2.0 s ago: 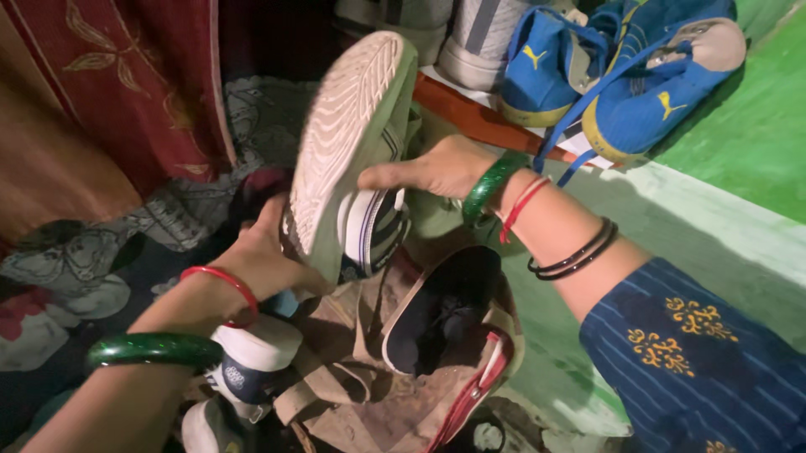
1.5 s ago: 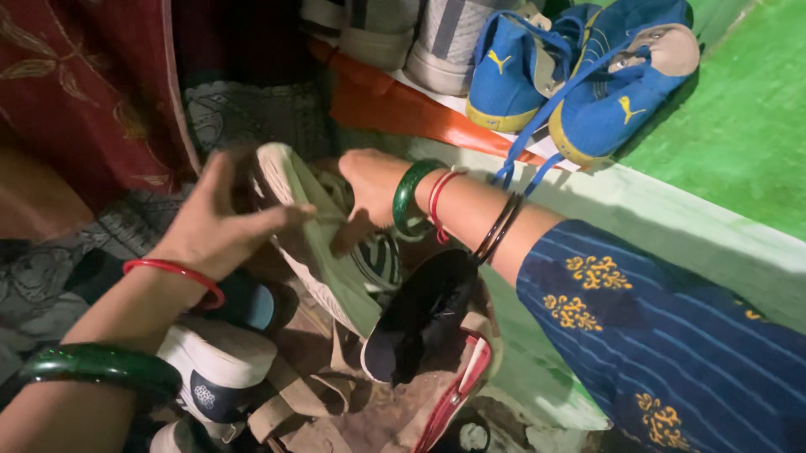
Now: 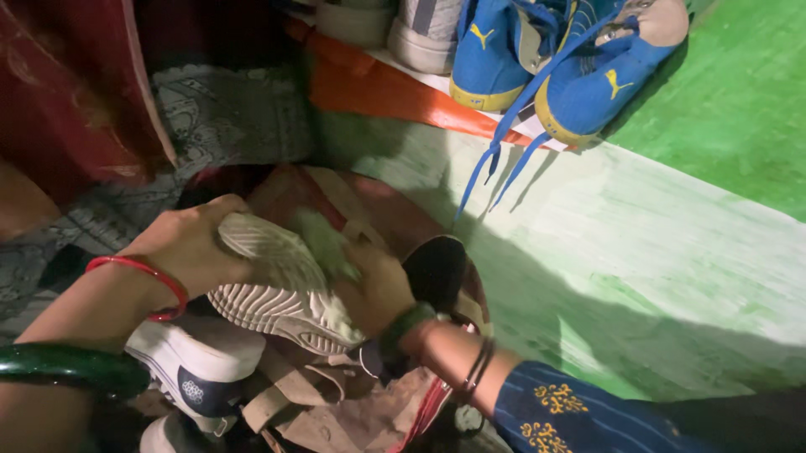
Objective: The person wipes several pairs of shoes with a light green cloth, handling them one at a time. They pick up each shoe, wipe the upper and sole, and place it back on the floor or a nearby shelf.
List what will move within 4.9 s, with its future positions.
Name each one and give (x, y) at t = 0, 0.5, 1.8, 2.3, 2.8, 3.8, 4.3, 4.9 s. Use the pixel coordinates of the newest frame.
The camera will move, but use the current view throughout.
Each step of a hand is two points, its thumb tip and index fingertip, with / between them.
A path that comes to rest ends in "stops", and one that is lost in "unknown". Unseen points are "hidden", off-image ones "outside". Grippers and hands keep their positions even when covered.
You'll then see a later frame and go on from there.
white and navy striped sneaker: (280, 283) (271, 250) (262, 254) (276, 242) (302, 254) (326, 256) (310, 255) (286, 253)
light green cloth: (327, 252) (334, 179) (332, 271) (336, 284) (347, 229) (394, 224) (374, 192) (295, 199)
left hand: (273, 279)/(252, 219) (266, 236)/(220, 173) (257, 255)/(260, 221) (282, 235)/(270, 212) (324, 214)/(279, 147) (337, 250)/(286, 172) (323, 231)/(275, 177) (277, 264)/(242, 238)
right hand: (334, 286)/(333, 259) (337, 142)/(317, 81) (339, 249)/(340, 236) (334, 228)/(330, 223) (344, 184)/(322, 160) (382, 161)/(382, 153) (391, 137)/(376, 144) (291, 227)/(285, 196)

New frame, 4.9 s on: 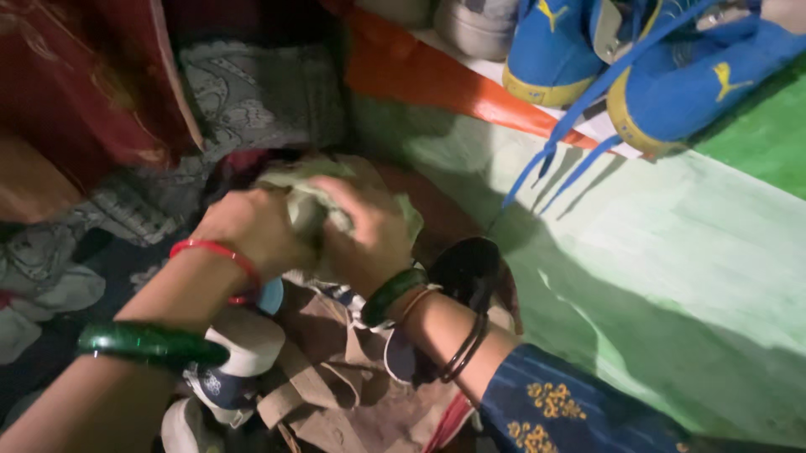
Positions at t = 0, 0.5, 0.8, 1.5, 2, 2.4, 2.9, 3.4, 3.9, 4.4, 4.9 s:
white and navy striped sneaker: (321, 245) (337, 265) (343, 258) (341, 276) (324, 286) (344, 275) (341, 264) (340, 264) (333, 275) (353, 260) (347, 262)
light green cloth: (334, 189) (305, 188) (319, 170) (299, 199) (311, 201) (323, 187) (322, 195) (385, 255) (334, 215) (315, 172) (336, 204)
left hand: (312, 258)/(277, 226) (307, 243)/(273, 228) (318, 239)/(280, 226) (325, 262)/(271, 227) (321, 225)/(310, 215) (311, 186)/(296, 201) (302, 184)/(284, 204) (294, 183)/(279, 194) (299, 182)/(281, 205) (297, 208)/(287, 206) (287, 239)/(267, 220)
right hand: (328, 220)/(323, 184) (308, 190)/(307, 164) (319, 182)/(311, 165) (294, 206)/(279, 178) (324, 216)/(315, 173) (330, 201)/(317, 168) (347, 221)/(330, 191) (370, 211)/(374, 193) (327, 224)/(312, 185) (330, 160)/(317, 139) (356, 198)/(340, 186)

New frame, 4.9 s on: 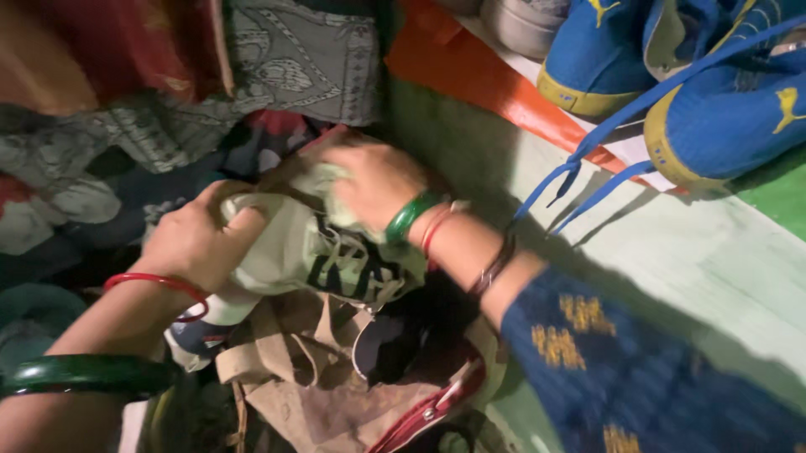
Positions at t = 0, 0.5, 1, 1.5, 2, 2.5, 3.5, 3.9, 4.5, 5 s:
white and navy striped sneaker: (321, 252) (307, 200) (299, 39) outside hidden hidden hidden hidden (586, 91) (586, 91)
light green cloth: (325, 186) (446, 211) (511, 136) outside hidden hidden hidden outside outside (44, 171)
left hand: (258, 214)/(245, 189) (268, 180)/(231, 144) outside unknown
right hand: (347, 184)/(333, 167) (420, 186)/(417, 167) outside outside unknown

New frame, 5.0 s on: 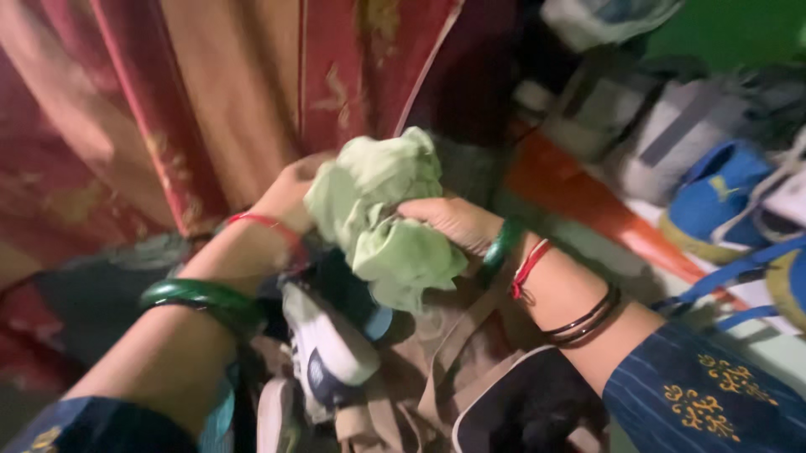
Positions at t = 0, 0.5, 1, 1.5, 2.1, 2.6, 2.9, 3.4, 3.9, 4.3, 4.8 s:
white and navy striped sneaker: (327, 346) (327, 346) (327, 346) (349, 341) (384, 349) (398, 304) (387, 301) (373, 303) (381, 292) (381, 295) (374, 292)
light green cloth: (382, 214) (381, 303) (413, 318) (438, 301) (420, 321) (442, 292) (453, 267) (423, 330) (427, 327) (408, 299) (401, 295)
left hand: (349, 167)/(359, 164) (280, 321)/(280, 342) (313, 338)/(304, 360) (350, 339)/(348, 269) (324, 212)/(321, 233) (411, 318)/(373, 249) (391, 280)/(361, 255) (343, 250)/(331, 251) (355, 242)/(349, 244) (368, 244)/(352, 235) (369, 245)/(348, 236)
right hand: (396, 208)/(374, 208) (390, 301)/(382, 305) (418, 317)/(409, 324) (446, 301)/(434, 306) (410, 338)/(406, 291) (419, 311)/(422, 270) (444, 269)/(435, 257) (429, 315)/(427, 302) (423, 306)/(442, 278) (414, 326)/(422, 282) (411, 322)/(419, 278)

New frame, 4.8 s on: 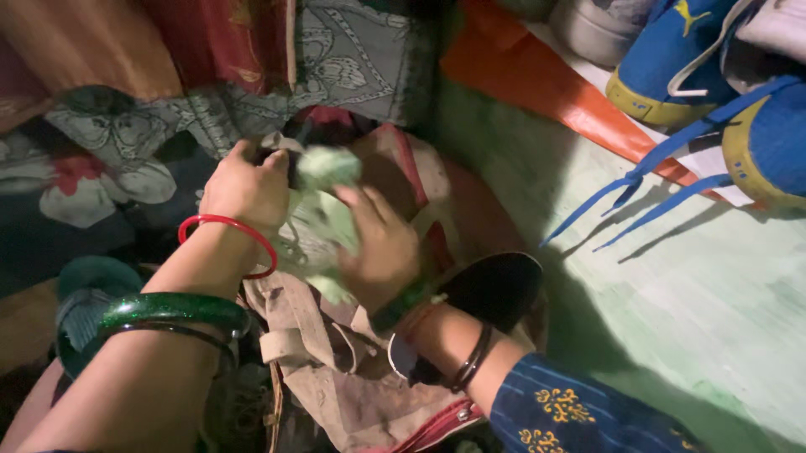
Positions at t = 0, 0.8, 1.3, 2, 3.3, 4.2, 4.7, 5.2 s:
white and navy striped sneaker: (287, 214) (309, 215) (300, 221) hidden (371, 242) (407, 208) (409, 220) (401, 215)
light green cloth: (322, 214) (376, 263) (367, 268) (327, 216) (375, 132) (459, 170) (432, 162) (428, 164)
left hand: (280, 156)/(255, 147) (276, 153)/(254, 154) (268, 159)/(249, 152) (278, 161)/(268, 159) (344, 135)/(339, 130) (365, 119)/(371, 124) (375, 151)/(375, 142) (359, 123)/(363, 170)
right hand: (340, 244)/(340, 190) (380, 235)/(383, 218) (369, 235)/(376, 215) (315, 251)/(327, 168) (378, 183)/(362, 148) (379, 102)/(406, 106) (397, 112)/(415, 115) (391, 115)/(408, 128)

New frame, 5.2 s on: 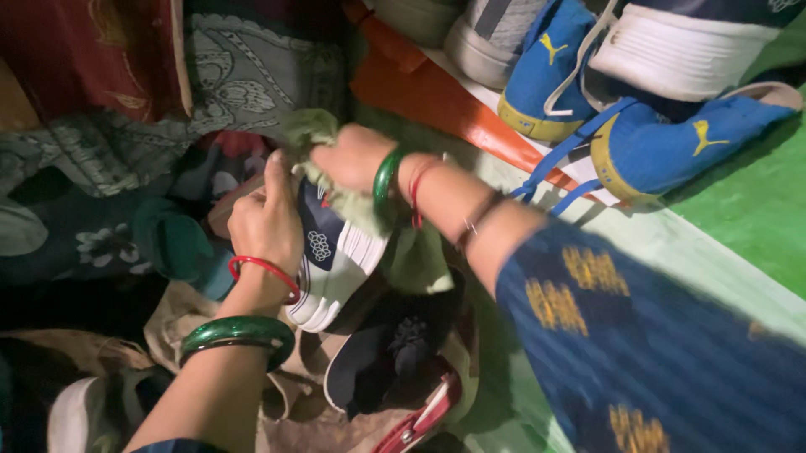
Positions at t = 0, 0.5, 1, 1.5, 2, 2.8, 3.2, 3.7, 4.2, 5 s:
white and navy striped sneaker: (330, 252) (302, 258) (262, 254) (276, 256) (290, 262) (285, 266) (274, 278) (268, 278) (247, 250) (266, 237)
light green cloth: (353, 201) (269, 159) (247, 168) (310, 222) (276, 179) (333, 290) (237, 178) (243, 173) (337, 239) (348, 225)
left hand: (278, 164)/(286, 209) (250, 181)/(249, 199) (196, 175)/(197, 226) (249, 174)/(228, 180) (265, 177)/(254, 175) (222, 180)/(239, 199) (215, 195)/(236, 202) (204, 194)/(219, 212) (145, 176)/(161, 202) (246, 219)/(230, 117)
right hand: (312, 156)/(330, 166) (301, 177)/(281, 151) (258, 205)/(236, 149) (302, 175)/(309, 170) (303, 196)/(292, 174) (296, 198)/(298, 195) (273, 214)/(259, 193) (253, 202)/(235, 188) (339, 205)/(340, 206) (316, 201)/(318, 183)

